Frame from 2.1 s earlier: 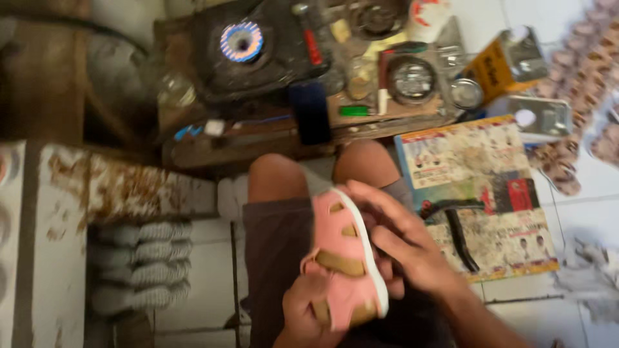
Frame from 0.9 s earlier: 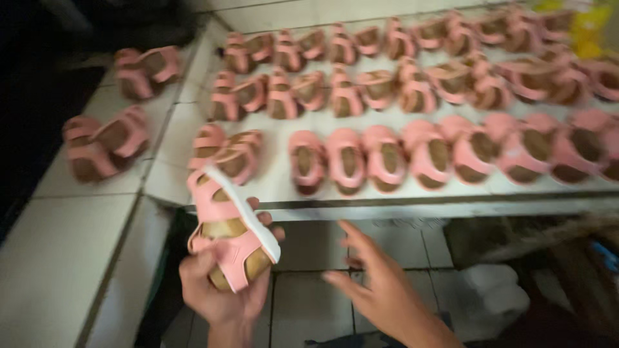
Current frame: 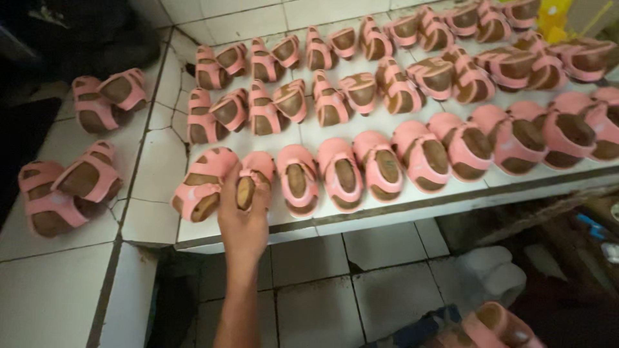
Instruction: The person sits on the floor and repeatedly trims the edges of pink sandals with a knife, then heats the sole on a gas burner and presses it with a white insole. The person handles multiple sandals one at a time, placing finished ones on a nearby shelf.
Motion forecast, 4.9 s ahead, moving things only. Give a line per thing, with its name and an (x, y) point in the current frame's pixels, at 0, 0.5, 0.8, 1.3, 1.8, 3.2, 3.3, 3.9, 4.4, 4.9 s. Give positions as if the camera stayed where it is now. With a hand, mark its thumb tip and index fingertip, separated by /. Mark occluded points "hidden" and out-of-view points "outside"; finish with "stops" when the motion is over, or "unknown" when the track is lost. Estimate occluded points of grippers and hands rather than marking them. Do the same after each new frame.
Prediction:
pink sandal with white sole: (254, 181) (297, 177) hidden hidden hidden hidden hidden hidden hidden hidden
pink sandal upper on a brown last: (498, 327) outside outside outside outside outside outside outside outside outside
white rubber sole: hidden hidden hidden (518, 284) (519, 274) outside outside outside outside outside
left hand: (261, 187)/(241, 165) (350, 225)/(334, 201) (563, 298)/(564, 289) (524, 297)/(520, 286) (521, 273)/(525, 269) outside outside outside outside outside
right hand: (493, 285)/(487, 274) outside outside outside outside outside outside outside outside outside

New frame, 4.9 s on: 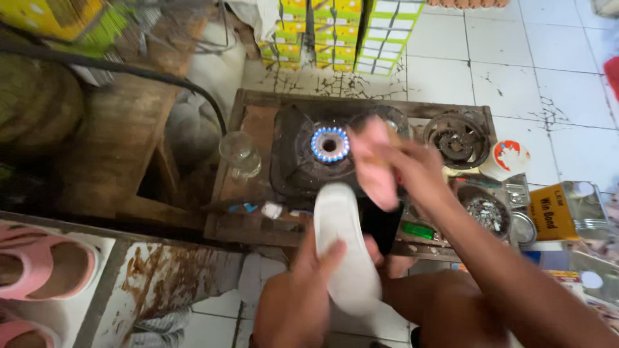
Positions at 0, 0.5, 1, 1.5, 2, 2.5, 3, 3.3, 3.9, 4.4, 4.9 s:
pink sandal upper on a brown last: (374, 162) (347, 140) (359, 145) (390, 186) (300, 92) (446, 264) outside outside outside outside outside
white rubber sole: (345, 248) (363, 276) (350, 268) (327, 123) (335, 296) (336, 327) outside outside outside outside outside
left hand: (345, 245)/(345, 215) (355, 253)/(367, 241) (351, 273)/(357, 242) (336, 144)/(326, 118) (329, 302)/(333, 265) (290, 298)/(325, 268) outside/(363, 326) outside outside outside outside
right hand: (384, 149)/(377, 151) (329, 134)/(341, 123) (340, 142)/(354, 134) (383, 186)/(396, 170) (289, 93)/(311, 88) (482, 244)/(429, 231) outside outside outside outside outside

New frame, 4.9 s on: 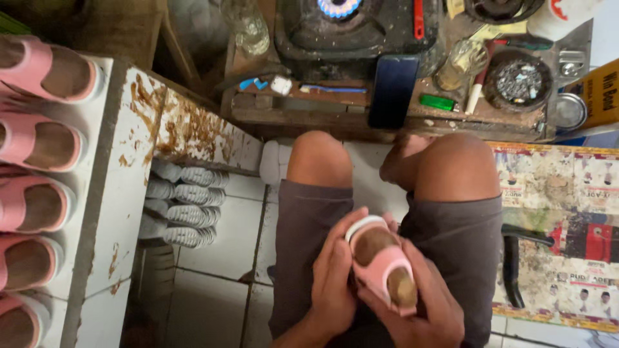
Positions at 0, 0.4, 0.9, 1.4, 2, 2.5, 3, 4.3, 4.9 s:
pink sandal upper on a brown last: (384, 266) (377, 289) (376, 295) (375, 298) (386, 297) (410, 306) (464, 330) outside (385, 321)
white rubber sole: (364, 246) (361, 264) (360, 270) (359, 273) (363, 276) (382, 287) (436, 294) (398, 310) (398, 292)
left hand: (341, 242)/(365, 212) (324, 266)/(359, 235) (324, 274)/(358, 242) (322, 281)/(354, 247) (333, 279)/(360, 246) (336, 264)/(348, 225) outside/(425, 289) (368, 317)/(393, 320) (388, 316)/(389, 263)
right hand: (357, 287)/(405, 240) (358, 303)/(407, 265) (360, 306)/(405, 273) (358, 313)/(405, 278) (366, 314)/(398, 263) (389, 318)/(420, 259) (482, 338)/(500, 277) outside/(428, 317) outside/(380, 313)

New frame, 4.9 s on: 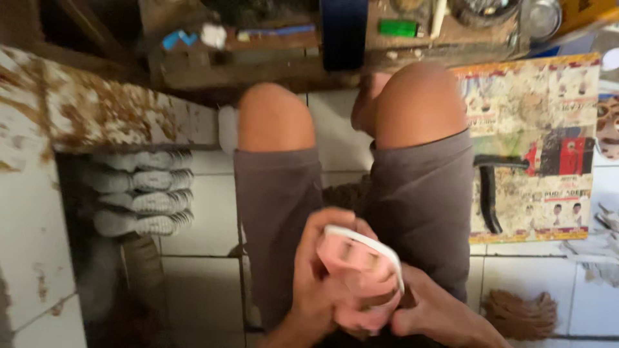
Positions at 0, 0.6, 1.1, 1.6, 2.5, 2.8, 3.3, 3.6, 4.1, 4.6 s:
pink sandal upper on a brown last: (360, 278) (373, 101) (375, 85) (363, 174) (360, 249) (361, 241) (412, 263) (370, 232) (358, 223) (356, 216)
white rubber sole: (370, 246) (374, 123) (375, 112) (359, 148) (378, 218) (382, 211) (414, 254) (394, 221) (384, 212) (384, 209)
black cobbler's hammer: (491, 172) (491, 172) (491, 172) (491, 172) (491, 172) (491, 172) (491, 172) (509, 187) (484, 209) (486, 244)
left hand: (358, 277)/(356, 220) (372, 138)/(375, 59) (405, 112)/(387, 53) (406, 259)/(395, 185) (360, 264)/(361, 197) (378, 259)/(360, 187) (467, 324)/(400, 285) (352, 225)/(354, 181) (350, 220)/(369, 186) (340, 204)/(374, 178)
right hand: (386, 328)/(358, 267) (404, 135)/(429, 88) (411, 122)/(409, 83) (396, 214)/(358, 192) (396, 236)/(399, 204) (402, 239)/(400, 200) (465, 183)/(495, 144) (479, 177)/(473, 166) (420, 233)/(403, 213) (425, 258)/(410, 237)

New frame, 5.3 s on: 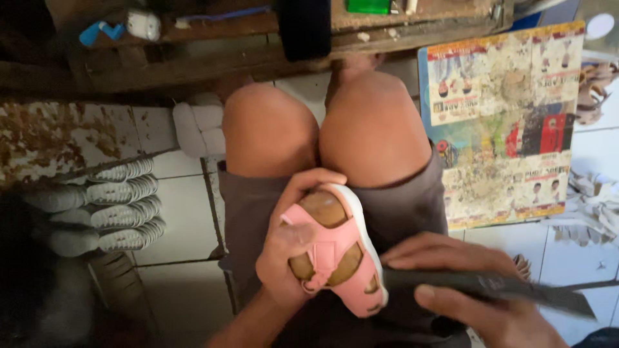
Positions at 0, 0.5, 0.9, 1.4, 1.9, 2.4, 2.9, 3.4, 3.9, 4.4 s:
pink sandal upper on a brown last: (336, 249) (339, 245) (440, 314) (366, 255) (355, 248) (351, 246) (349, 249) (346, 252) (341, 252) (341, 244)
white rubber sole: (366, 242) (366, 228) (440, 266) (379, 228) (383, 232) (384, 236) (384, 236) (380, 238) (368, 212) (375, 220)
black cobbler's hammer: (488, 288) (522, 316) outside (521, 184) (474, 177) (498, 249) (503, 267) (497, 297) (474, 277) (482, 250)
left hand: (305, 231)/(336, 181) (280, 209)/(311, 171) (408, 318)/(451, 273) (386, 287)/(369, 235) (370, 268)/(369, 228) (344, 234)/(358, 209) (340, 223)/(353, 207) (323, 212)/(350, 205) (347, 240)/(346, 210) (347, 230)/(353, 204)
right hand: (428, 299)/(403, 272) (464, 313)/(413, 277) (540, 260)/(463, 227) (448, 231)/(408, 221) (434, 242)/(402, 221) (442, 278)/(414, 251) (434, 291)/(409, 259) (432, 304)/(410, 271) (422, 295)/(404, 263) (431, 286)/(404, 258)

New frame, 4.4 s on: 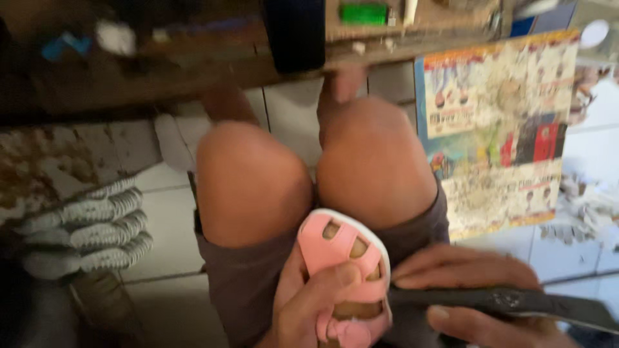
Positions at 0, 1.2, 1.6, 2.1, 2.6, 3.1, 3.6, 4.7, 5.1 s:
pink sandal upper on a brown last: (345, 280) (367, 279) (370, 277) (375, 286) (323, 285) (298, 208) (294, 205) (336, 291) (324, 264)
white rubber sole: (381, 253) (377, 248) (382, 247) (385, 257) (296, 212) (334, 182) (331, 181) (373, 269) (360, 250)
black cobbler's hammer: (503, 303) (524, 269) (527, 258) (525, 228) (516, 231) (474, 294) (486, 282) (511, 293) (490, 292)
left hand: (352, 268)/(356, 233) (388, 304)/(378, 248) (394, 317)/(377, 263) (398, 318)/(386, 265) outside/(310, 216) (294, 189)/(290, 166) (322, 210)/(233, 158) (328, 290)/(301, 190) (324, 286)/(314, 197)
right hand: (438, 317)/(408, 285) (464, 294)/(424, 266) (470, 293)/(426, 267) (468, 278)/(420, 258) (503, 237)/(440, 213) (448, 288)/(402, 229) (444, 276)/(403, 234) (466, 317)/(419, 282) (415, 305)/(396, 277)

